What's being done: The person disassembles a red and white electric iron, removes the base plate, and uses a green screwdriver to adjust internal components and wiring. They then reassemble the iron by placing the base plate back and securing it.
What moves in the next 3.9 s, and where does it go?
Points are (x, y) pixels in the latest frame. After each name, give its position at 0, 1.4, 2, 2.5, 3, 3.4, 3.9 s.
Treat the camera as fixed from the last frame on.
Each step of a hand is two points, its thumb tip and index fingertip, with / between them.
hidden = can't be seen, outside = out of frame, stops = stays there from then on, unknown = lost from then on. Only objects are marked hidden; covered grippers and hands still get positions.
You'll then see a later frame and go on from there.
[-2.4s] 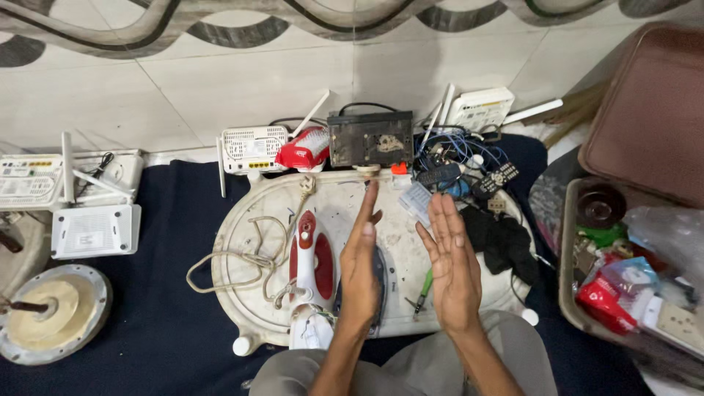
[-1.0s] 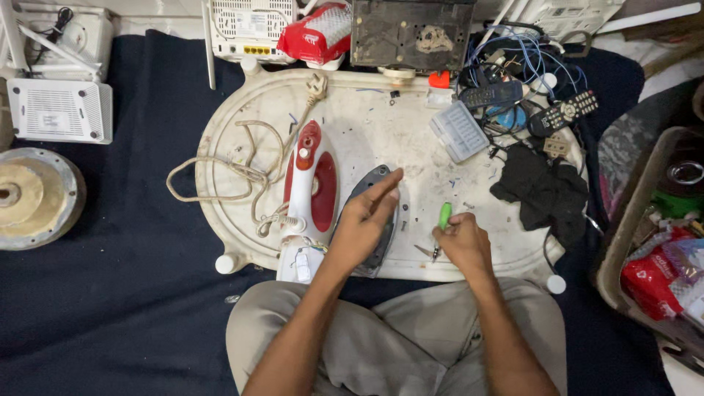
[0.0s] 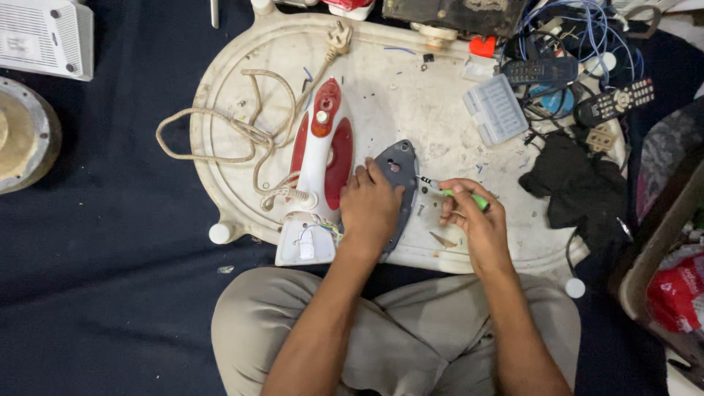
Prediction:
green screwdriver: (456, 194) (453, 197) (441, 202) (459, 192) (458, 189) (470, 183) (452, 192)
dark grey plastic iron base cover: (393, 196) (397, 177) (376, 163) (372, 128) (360, 128) (368, 121) (369, 117)
metal iron soleplate with red sealant: hidden hidden (398, 187) (406, 162) (404, 162) (405, 172) (405, 172)
left hand: (401, 190)/(367, 161) (377, 143)/(378, 136) (394, 208)/(370, 164) (382, 178)/(379, 154) (381, 178)/(371, 162) (384, 179)/(379, 165) (385, 177)/(383, 157)
right hand: (458, 188)/(443, 188) (424, 206)/(436, 190) (427, 202)/(420, 191) (426, 203)/(451, 185) (447, 180)/(438, 177) (464, 172)/(446, 169) (440, 186)/(428, 189)

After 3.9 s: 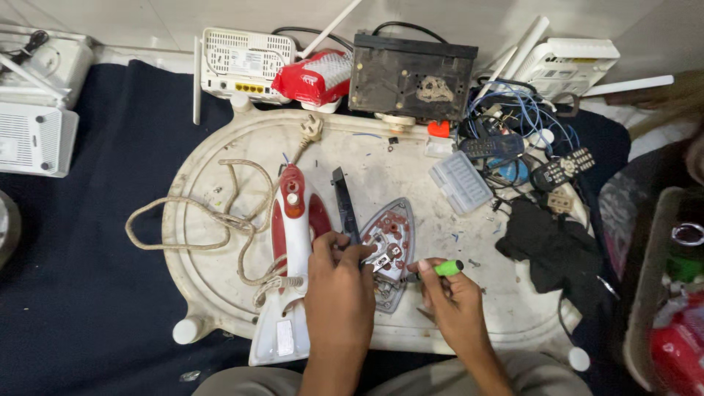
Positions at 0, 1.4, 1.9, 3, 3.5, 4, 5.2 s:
green screwdriver: (436, 271) (389, 247) (379, 244) (382, 249) (377, 246) (382, 251) (371, 247)
left hand: (368, 269)/(364, 249) (395, 261)/(384, 236) (382, 248)/(368, 227) (383, 257)/(377, 232) (378, 250)/(373, 223) (380, 257)/(386, 232) (380, 256)/(366, 236)
right hand: (423, 268)/(412, 270) (421, 276)/(421, 250) (396, 286)/(397, 256) (403, 278)/(392, 255) (396, 278)/(385, 261) (387, 282)/(379, 266) (404, 261)/(406, 239)

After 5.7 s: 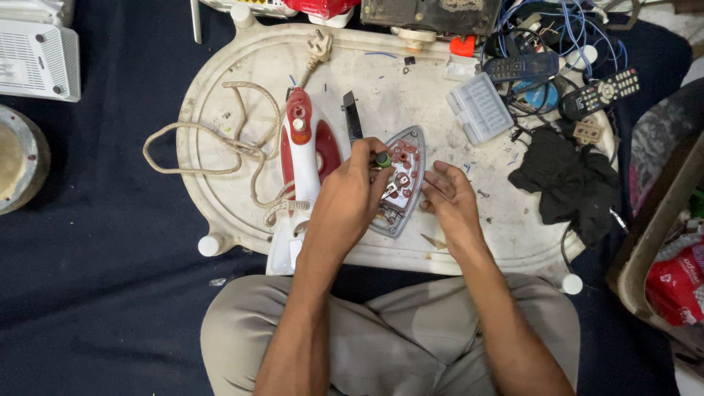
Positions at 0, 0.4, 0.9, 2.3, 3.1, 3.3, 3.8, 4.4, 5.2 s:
green screwdriver: (382, 161) (380, 159) (380, 153) (395, 168) (399, 174) (398, 172) (392, 168) (376, 169) (370, 164)
dark grey plastic iron base cover: (354, 125) (354, 125) (330, 139) (353, 143) (353, 144) (353, 143) (352, 138) (360, 142) (348, 129)
metal iron soleplate with red sealant: (398, 181) (403, 187) (415, 170) (419, 159) (413, 165) (412, 165) (412, 164) (414, 159) (448, 128)
left hand: (391, 170)/(379, 146) (389, 168)/(376, 144) (390, 162)/(375, 141) (402, 172)/(392, 146) (410, 178)/(392, 155) (407, 178)/(390, 154) (399, 168)/(383, 144) (379, 162)/(358, 141) (368, 162)/(346, 146)
right hand: (427, 188)/(435, 166) (427, 182)/(421, 172) (432, 180)/(443, 162) (428, 181)/(433, 155) (436, 176)/(426, 160) (436, 177)/(420, 168) (436, 174)/(419, 166) (437, 176)/(425, 166) (460, 178)/(459, 153)

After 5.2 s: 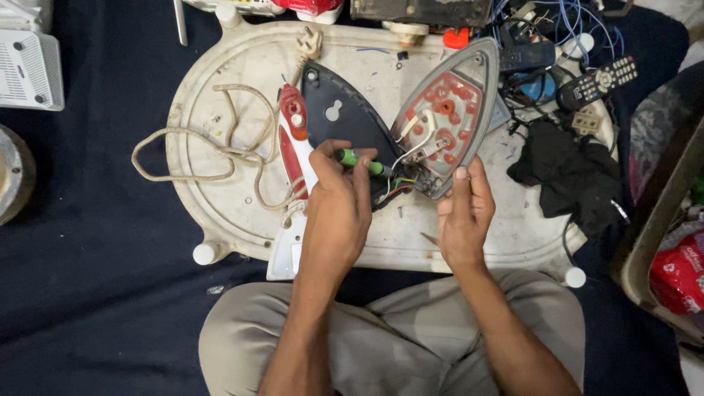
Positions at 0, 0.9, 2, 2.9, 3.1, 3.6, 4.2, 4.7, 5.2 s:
green screwdriver: (365, 164) (374, 159) (392, 190) hidden hidden hidden hidden hidden hidden
dark grey plastic iron base cover: (341, 126) (353, 135) (350, 141) (360, 159) stops
metal iron soleplate with red sealant: (445, 121) (431, 135) (417, 143) (399, 159) stops
left hand: (363, 161)/(340, 145) (376, 158)/(360, 133) (401, 189)/(384, 177) (410, 216)/(400, 217) (411, 206)/(409, 199) (391, 224)/(380, 223) (407, 208)/(405, 206) (396, 219)/(394, 220) (396, 219)/(385, 215)
right hand: (460, 173)/(458, 147) (465, 161)/(448, 146) (445, 169)/(433, 154) (423, 186)/(417, 191) stops

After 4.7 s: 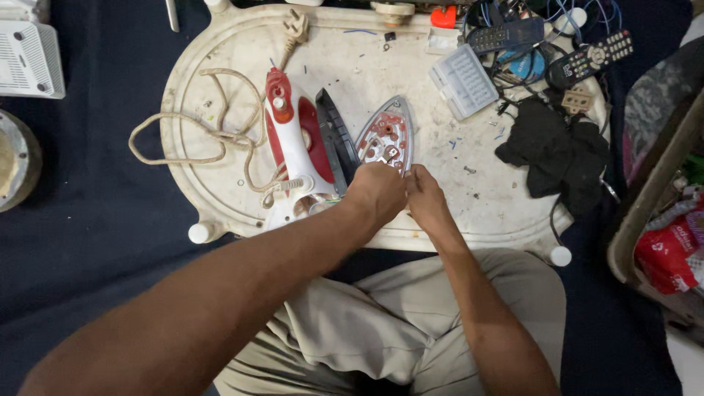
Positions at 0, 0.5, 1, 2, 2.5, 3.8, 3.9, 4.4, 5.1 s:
left hand: (385, 203)/(383, 204) (386, 203)/(376, 199) (404, 196)/(401, 189) (398, 209)/(391, 205) (398, 204)/(396, 200) (402, 203)/(404, 202) (401, 207)/(397, 206) (388, 198)/(387, 195) (393, 202)/(393, 199)
right hand: (408, 171)/(403, 180) (408, 172)/(404, 177) (402, 182)/(400, 177) (412, 194)/(405, 174) (401, 190)/(401, 179) (403, 199)/(409, 176) (405, 201)/(403, 172) (388, 197)/(390, 181) (389, 201)/(388, 177)

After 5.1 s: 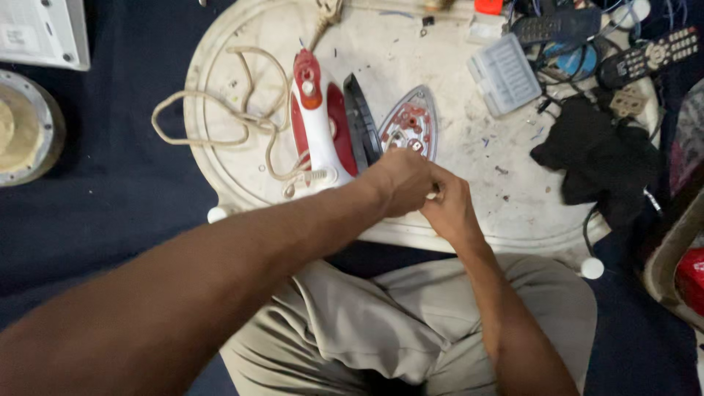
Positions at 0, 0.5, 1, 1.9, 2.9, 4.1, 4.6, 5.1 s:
right hand: (412, 194)/(413, 169) (409, 195)/(414, 171) (410, 194)/(413, 176) (410, 189)/(419, 177) (408, 193)/(420, 184) (411, 194)/(419, 181) (409, 196)/(418, 181) (416, 197)/(423, 192)

